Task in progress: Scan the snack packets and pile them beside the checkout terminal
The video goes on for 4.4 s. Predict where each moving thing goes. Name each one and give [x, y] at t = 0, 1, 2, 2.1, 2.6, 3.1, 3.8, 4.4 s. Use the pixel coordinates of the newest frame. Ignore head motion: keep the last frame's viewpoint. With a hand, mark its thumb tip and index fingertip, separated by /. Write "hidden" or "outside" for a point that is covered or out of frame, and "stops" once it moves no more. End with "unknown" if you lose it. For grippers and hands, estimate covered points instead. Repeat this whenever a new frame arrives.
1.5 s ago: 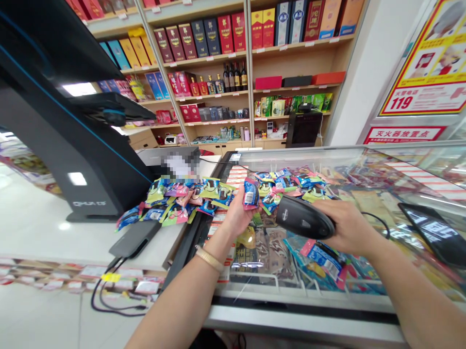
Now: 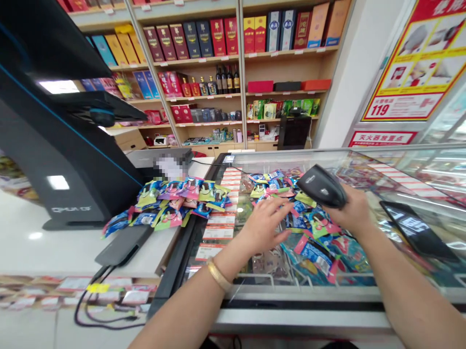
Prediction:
black handheld barcode scanner: [322, 187] [321, 188] [305, 204] [307, 203] [307, 199] [309, 192] [308, 194] [303, 202]
blue snack packet with pink ends: [315, 257] [285, 247] [248, 194] [243, 190] [208, 221] [205, 225] [202, 231] [202, 231]
left hand: [291, 231]/[295, 206] [282, 256]/[290, 233] [250, 198]/[243, 181] [244, 193]/[237, 179] [206, 227]/[213, 213] [234, 218]/[233, 199] [257, 199]/[257, 198] [255, 189]/[256, 190]
right hand: [320, 200]/[324, 196] [321, 198]/[321, 194] [310, 216]/[306, 210] [312, 213]/[308, 208] [310, 211]/[308, 204] [311, 205]/[309, 194] [308, 207]/[307, 196] [310, 213]/[302, 204]

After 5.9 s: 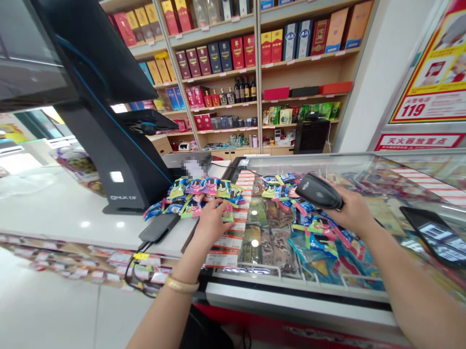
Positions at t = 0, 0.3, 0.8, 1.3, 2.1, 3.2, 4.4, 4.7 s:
black handheld barcode scanner: [318, 192] [321, 189] [322, 189] [327, 185] [301, 204] [312, 198] [321, 188] [323, 187]
blue snack packet with pink ends: hidden hidden hidden [281, 192] [267, 185] [221, 191] [218, 203] [218, 203]
blue snack packet with green ends: [323, 246] [323, 246] [323, 246] [323, 246] [323, 246] [323, 246] [323, 240] [316, 235]
left hand: [230, 222]/[230, 203] [286, 224]/[287, 206] [323, 231]/[320, 226] [278, 193]/[280, 202] [269, 193]/[267, 189] [215, 192]/[217, 195] [325, 259]/[326, 231] [314, 248]/[319, 226]
right hand: [320, 204]/[318, 196] [322, 201]/[321, 193] [322, 200]/[322, 192] [327, 198]/[328, 188] [308, 216]/[303, 208] [313, 211]/[312, 200] [319, 200]/[323, 192] [321, 199]/[323, 188]

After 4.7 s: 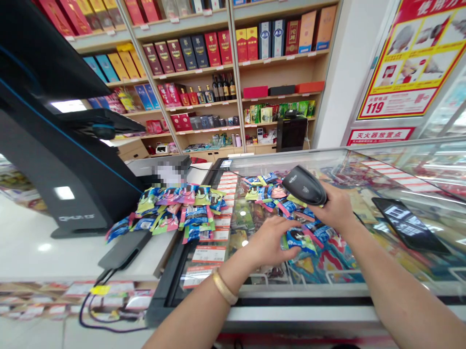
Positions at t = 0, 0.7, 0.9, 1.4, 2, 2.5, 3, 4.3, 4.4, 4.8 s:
black handheld barcode scanner: [304, 186] [292, 204] [293, 203] [295, 202] [297, 199] [297, 197] [304, 189] [295, 200] stops
blue snack packet with green ends: [301, 238] [254, 193] [255, 193] [242, 193] [179, 206] [174, 208] hidden hidden hidden hidden
left hand: [300, 251]/[303, 227] [246, 189]/[253, 194] [245, 190]/[253, 194] [245, 188]/[248, 191] [187, 213]/[191, 201] [184, 216]/[184, 199] [257, 216]/[257, 198] [246, 202]/[241, 186] stops
right hand: [303, 199]/[305, 188] [297, 214]/[293, 206] [297, 214]/[294, 207] [298, 212]/[294, 203] [298, 212]/[297, 205] [299, 210]/[301, 205] [304, 202]/[303, 190] [298, 212]/[293, 203] [296, 213]/[291, 205] [297, 214]/[290, 206]

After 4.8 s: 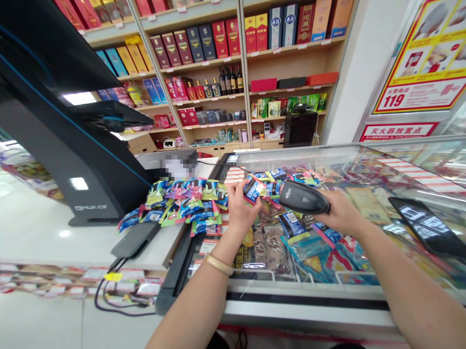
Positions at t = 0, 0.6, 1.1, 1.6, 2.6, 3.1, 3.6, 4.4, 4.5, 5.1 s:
black handheld barcode scanner: [303, 198] [306, 196] [307, 195] [312, 187] [306, 193] [301, 201] [304, 200] [308, 194] [309, 192] [319, 180]
blue snack packet with pink ends: [253, 190] [193, 174] [182, 188] stops
blue snack packet with green ends: [293, 226] [293, 226] [293, 226] [293, 226] [264, 198] [256, 195] [248, 198] [214, 248] [213, 248] [206, 245]
left hand: [254, 197]/[249, 181] [195, 178]/[189, 169] [188, 188]/[181, 181] [246, 195]/[242, 178] [265, 207]/[255, 193] [256, 201]/[250, 192] [252, 206]/[251, 194] [193, 259]/[208, 245] [193, 258]/[209, 241] [343, 243]/[329, 219]
right hand: [307, 211]/[299, 203] [310, 208]/[306, 202] [309, 209]/[307, 203] [315, 203]/[312, 195] [310, 208]/[307, 197] [307, 213]/[298, 203] [309, 211]/[302, 202] [310, 207]/[309, 198] [312, 206]/[309, 196] [324, 195]/[320, 180]

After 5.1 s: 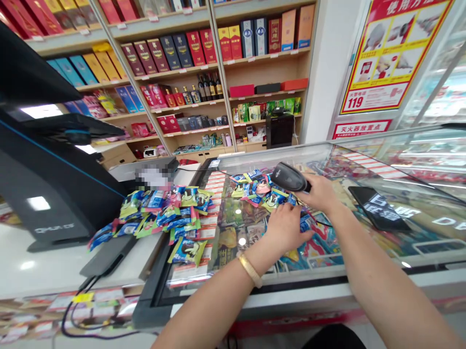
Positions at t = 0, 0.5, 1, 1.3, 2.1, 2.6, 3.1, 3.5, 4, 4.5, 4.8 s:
black handheld barcode scanner: [290, 178] [290, 179] [277, 194] [272, 201] [268, 198] [276, 193] [272, 199] [276, 197] [280, 190] [286, 182] [284, 183]
blue snack packet with pink ends: [304, 223] [274, 207] [226, 198] [225, 199] [247, 211] [236, 200] [234, 198] [234, 200] [202, 238] [196, 240] [196, 240]
left hand: [312, 233]/[300, 213] [271, 217]/[270, 201] [232, 206]/[221, 198] [233, 206]/[220, 199] [259, 220]/[246, 205] [247, 207]/[238, 188] [242, 206]/[232, 187] [239, 207]/[234, 189] [193, 241]/[203, 228] [253, 197]/[244, 188] [256, 195]/[245, 196]
right hand: [294, 191]/[290, 178] [293, 191]/[289, 179] [279, 207]/[276, 199] [278, 211]/[269, 201] [268, 210]/[268, 200] [275, 207]/[273, 198] [273, 211]/[268, 203] [275, 208]/[271, 198] [280, 205]/[278, 194] [286, 194]/[285, 183] [285, 195]/[285, 187]

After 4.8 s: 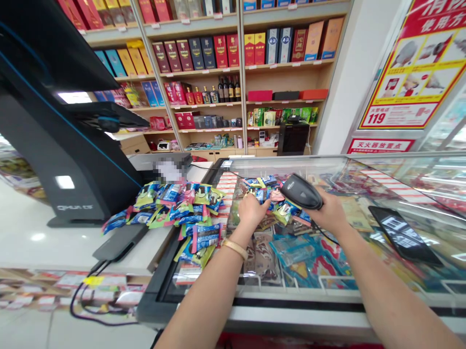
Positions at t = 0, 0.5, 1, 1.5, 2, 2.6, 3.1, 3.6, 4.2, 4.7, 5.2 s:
black handheld barcode scanner: [301, 192] [295, 198] [290, 205] [293, 202] [295, 199] [309, 188] [307, 189] [307, 191] [291, 204] [291, 203] [295, 200]
blue snack packet with pink ends: [261, 196] [257, 196] [254, 197] [250, 192] [223, 208] hidden hidden hidden hidden hidden hidden
blue snack packet with green ends: [283, 212] [283, 212] [283, 212] [283, 212] [283, 212] [283, 212] [285, 216] [266, 196] [258, 191] [259, 193] [242, 188]
left hand: [268, 201]/[257, 201] [262, 202]/[256, 198] [262, 198]/[253, 196] [259, 194]/[251, 191] [223, 213]/[232, 206] [256, 217]/[254, 206] [288, 224]/[283, 208] [267, 200]/[269, 198] [260, 200]/[256, 188] [259, 200]/[257, 188] [235, 198]/[238, 182]
right hand: [301, 205]/[301, 197] [294, 212]/[295, 204] [290, 217]/[286, 208] [292, 215]/[288, 203] [295, 212]/[293, 204] [305, 200]/[307, 191] [304, 201]/[304, 192] [305, 203]/[304, 195] [290, 217]/[286, 205] [289, 217]/[286, 205] [292, 214]/[293, 205]

